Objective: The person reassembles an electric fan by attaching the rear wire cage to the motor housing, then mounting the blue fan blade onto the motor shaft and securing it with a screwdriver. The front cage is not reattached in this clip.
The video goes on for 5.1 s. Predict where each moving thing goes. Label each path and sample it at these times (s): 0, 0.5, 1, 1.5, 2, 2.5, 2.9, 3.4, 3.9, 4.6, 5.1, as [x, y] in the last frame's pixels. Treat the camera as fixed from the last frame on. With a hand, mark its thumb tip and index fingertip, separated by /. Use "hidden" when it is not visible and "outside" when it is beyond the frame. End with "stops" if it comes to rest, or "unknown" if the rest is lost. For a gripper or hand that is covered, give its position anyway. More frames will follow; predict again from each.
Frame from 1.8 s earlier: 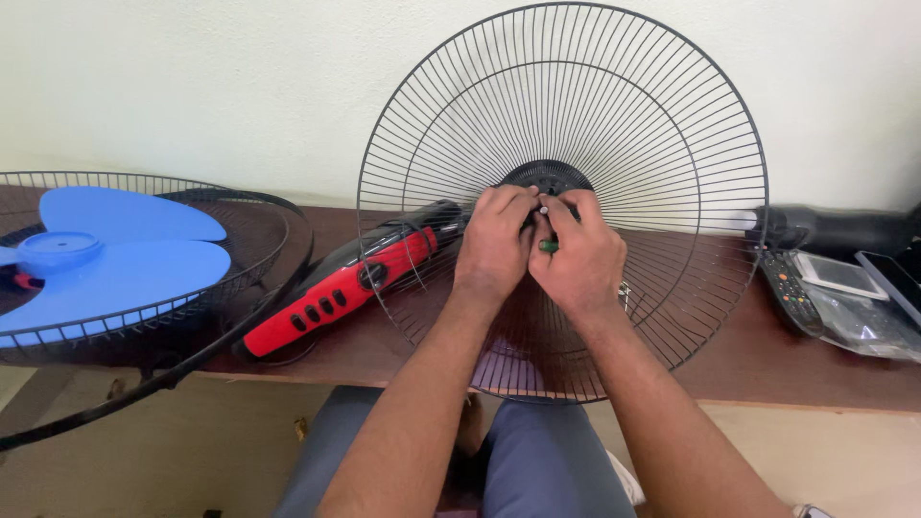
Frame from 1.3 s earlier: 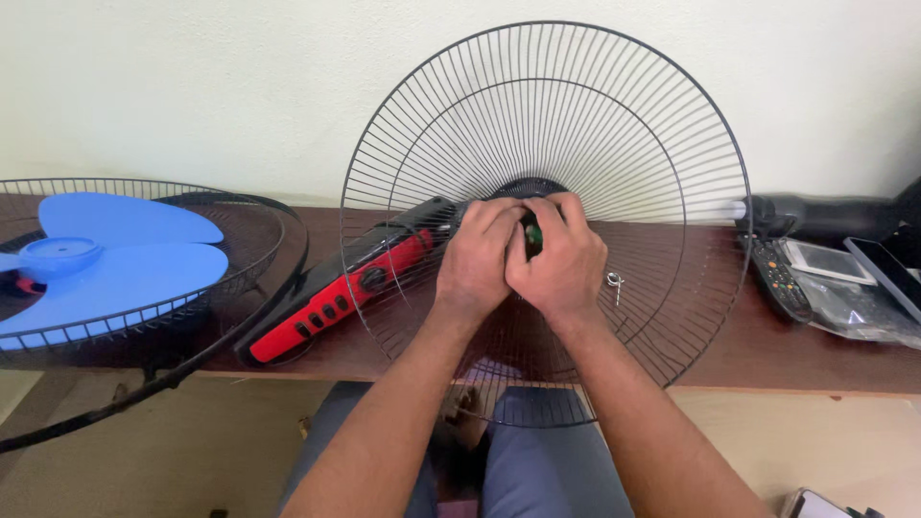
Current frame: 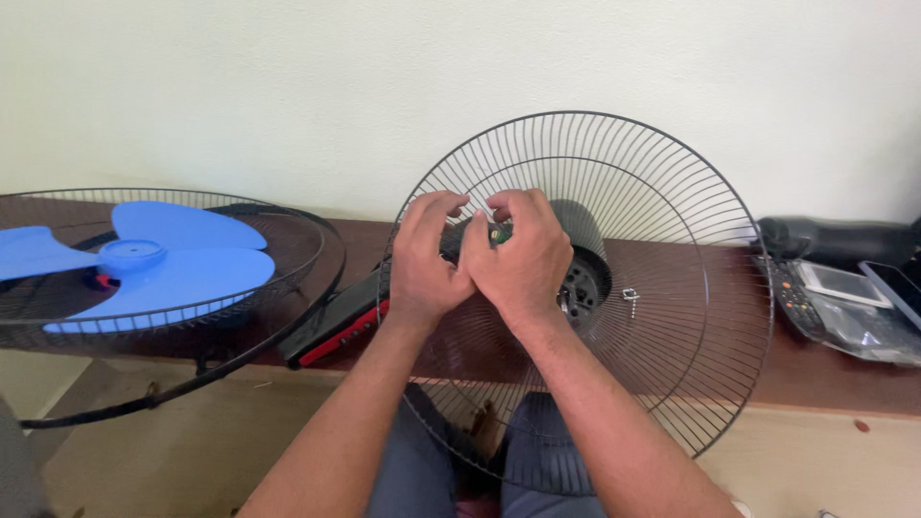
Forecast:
green-handled screwdriver: [498, 235] [351, 291] hidden hidden hidden [307, 332] [300, 336] [279, 346] [280, 340] [281, 330] [297, 326]
left hand: [473, 232]/[463, 198] [330, 263]/[318, 238] [296, 278]/[296, 265] [284, 291]/[256, 274] [265, 307]/[261, 289] [278, 340]/[268, 325] [253, 376]/[240, 373] [230, 381]/[225, 352] [247, 359]/[207, 333] [257, 327]/[232, 321] [264, 297]/[238, 285]
right hand: [480, 217]/[491, 210] [317, 266]/[335, 267] [299, 288]/[292, 327] [308, 280]/[293, 325] [292, 301]/[285, 308] [278, 337]/[272, 326] [284, 350]/[268, 313] [275, 355]/[257, 312] [279, 349]/[259, 306] [282, 336]/[262, 303] [294, 331]/[276, 298]

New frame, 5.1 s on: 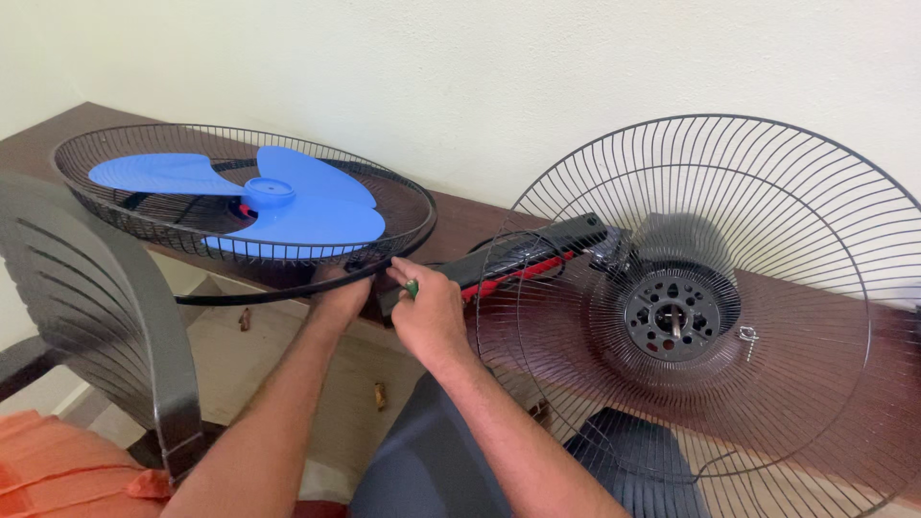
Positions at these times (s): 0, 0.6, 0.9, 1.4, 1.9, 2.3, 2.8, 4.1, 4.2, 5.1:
black rear wire cage: [684, 312] [684, 312] [684, 312] [684, 312] [711, 341] [712, 341] [716, 330] [745, 283] [745, 280] [755, 276]
fan motor with red and black control column: [501, 265] [501, 265] [501, 265] [501, 265] [532, 288] [535, 286] [534, 292] [514, 298] stops
green-handled screwdriver: [412, 288] [440, 257] [481, 243] [636, 285] [757, 305] [775, 313] [782, 306] [764, 208] [771, 214] [785, 217]
black plastic lock nut: hidden hidden [451, 245] [610, 244] [722, 287] [742, 290] [768, 294] [751, 201] [754, 205] [732, 208]
left hand: [378, 253]/[356, 237] [419, 246]/[426, 254] [442, 222]/[473, 233] [588, 234]/[619, 226] [678, 355]/[693, 284] [682, 356]/[705, 344] [706, 337]/[709, 323] [726, 248]/[720, 238] [732, 245]/[721, 236] [730, 258]/[715, 236]
right hand: [409, 292]/[397, 256] [428, 252]/[418, 231] [468, 225]/[463, 223] [627, 244]/[625, 240] [760, 275]/[751, 264] [752, 279]/[755, 287] [758, 276]/[762, 278] [741, 211]/[743, 190] [743, 221]/[749, 186] [728, 232]/[739, 195]

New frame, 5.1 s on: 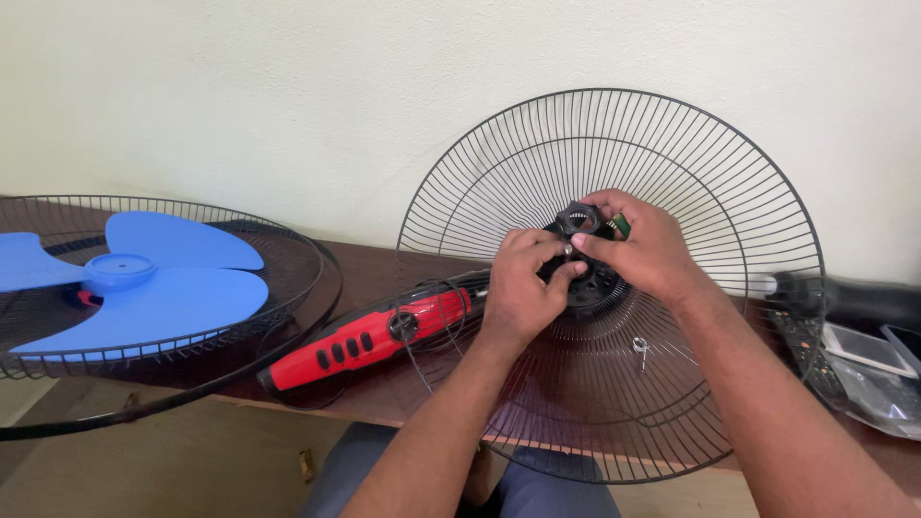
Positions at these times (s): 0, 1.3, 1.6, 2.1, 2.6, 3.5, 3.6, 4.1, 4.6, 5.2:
green-handled screwdriver: [619, 226] [599, 232] [593, 235] [590, 235] [594, 236] [601, 232] [603, 233] [611, 224] stops
black plastic lock nut: [578, 222] [565, 247] [561, 252] [565, 259] stops
left hand: [580, 267]/[566, 248] [542, 261]/[545, 248] [545, 261]/[541, 238] [550, 279]/[544, 247] [567, 292]/[543, 247] [573, 299]/[547, 247] [570, 293]/[551, 245] [561, 290]/[556, 248] [557, 288]/[564, 240] [548, 269]/[555, 239]
right hand: [577, 243]/[583, 210] [577, 276]/[557, 236] [576, 282]/[551, 246] [576, 289]/[567, 252] [581, 285]/[555, 245] [581, 276]/[553, 239] [581, 275]/[552, 235] [589, 278]/[568, 242] [583, 283]/[572, 241] [576, 274]/[575, 248]

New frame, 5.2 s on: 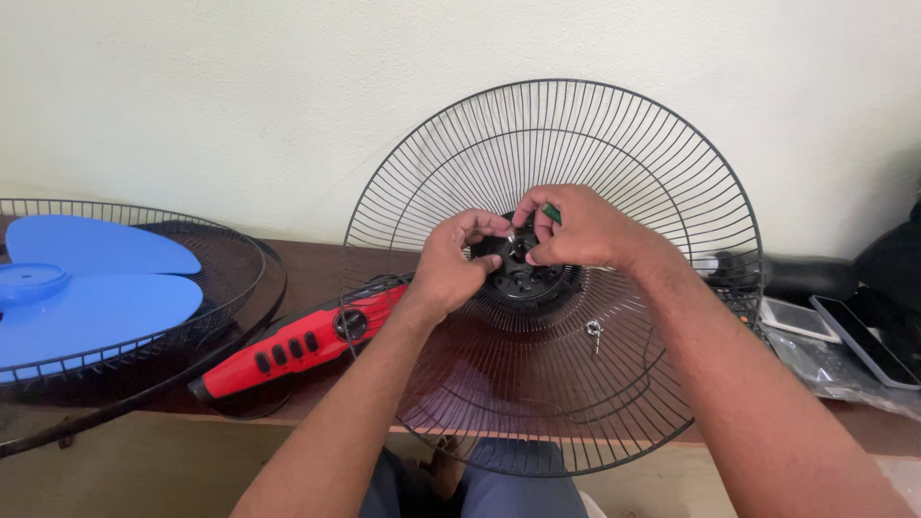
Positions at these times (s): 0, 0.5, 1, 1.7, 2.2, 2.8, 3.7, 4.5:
green-handled screwdriver: [551, 213] [552, 211] [560, 203] [561, 199] [555, 205] [570, 194] stops
left hand: [500, 264]/[505, 233] [510, 283]/[507, 237] [494, 260]/[503, 229] [502, 267]/[497, 234] [522, 283]/[503, 236] [516, 266]/[504, 238] [518, 282]/[496, 224] [517, 284]/[499, 230]
right hand: [527, 267]/[525, 241] [524, 268]/[523, 236] [532, 251]/[534, 232] [541, 246]/[544, 235] [537, 259]/[512, 227] [533, 223]/[525, 217] [530, 218]/[527, 218] [530, 214]/[525, 217]

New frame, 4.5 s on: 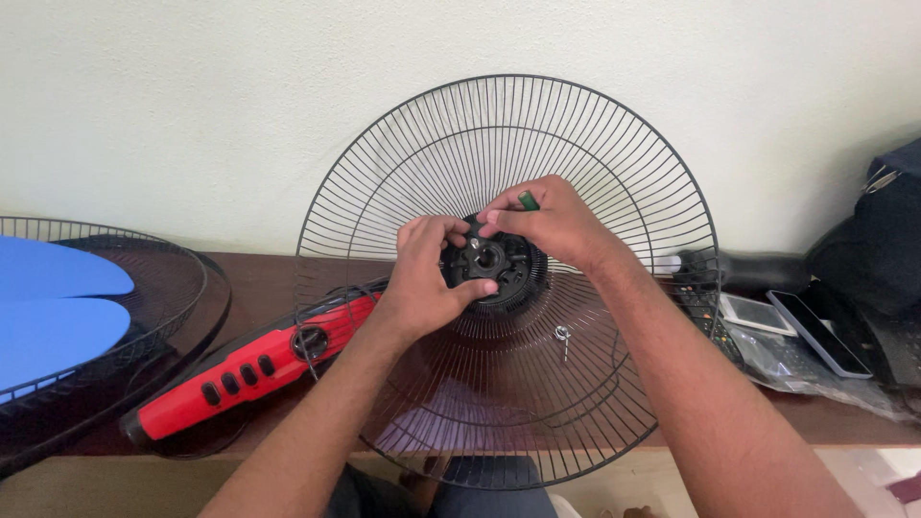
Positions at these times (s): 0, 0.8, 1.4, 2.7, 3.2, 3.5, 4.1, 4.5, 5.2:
green-handled screwdriver: [528, 203] [525, 205] [516, 213] [515, 234] [517, 229] [510, 238] [514, 234] [515, 233] [512, 243]
left hand: [482, 288]/[461, 235] [490, 294]/[462, 239] [467, 277]/[468, 241] [480, 292]/[455, 229] [482, 293]/[468, 244] [472, 284]/[475, 235] [495, 303]/[462, 251] [492, 293]/[458, 265] [477, 292]/[468, 253]
right hand: [492, 218]/[487, 221] [487, 225]/[481, 225] [489, 237]/[486, 234] [501, 287]/[476, 241] [501, 291]/[488, 245] [484, 304]/[504, 247] [505, 284]/[475, 248] [506, 281]/[474, 245] [491, 293]/[497, 252]

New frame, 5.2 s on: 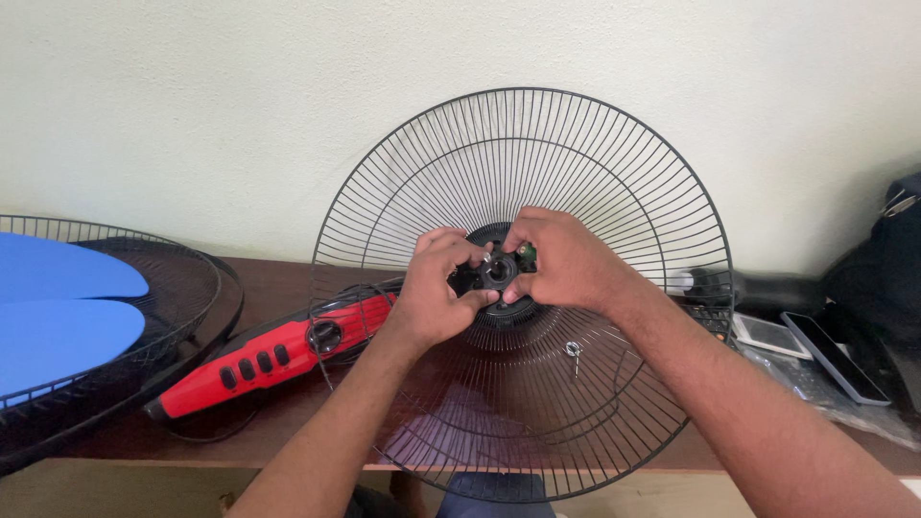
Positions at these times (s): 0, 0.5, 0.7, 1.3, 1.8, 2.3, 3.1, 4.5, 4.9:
black rear wire cage: [517, 291] [520, 292] [519, 293] [515, 289] [515, 292] [521, 294] [522, 299] [526, 309] [525, 315]
green-handled screwdriver: [528, 253] [528, 248] [527, 251] [524, 263] hidden hidden hidden [543, 276] [626, 254]
black plastic lock nut: [498, 270] [501, 275] [500, 276] [496, 271] [494, 278] [499, 288] [502, 295] [501, 299] [510, 300]
left hand: [491, 301]/[483, 262] [501, 305]/[482, 264] [500, 305]/[483, 262] [486, 292]/[479, 255] [484, 301]/[483, 257] [513, 330]/[490, 261] [512, 337]/[491, 266] [509, 309]/[497, 288] [506, 304]/[499, 290]
right hand: [505, 303]/[513, 262] [517, 305]/[490, 260] [513, 304]/[490, 260] [504, 298]/[491, 253] [511, 304]/[507, 259] [514, 312]/[516, 269] [497, 322]/[529, 273] [502, 256]/[530, 272] [601, 215]/[576, 242]

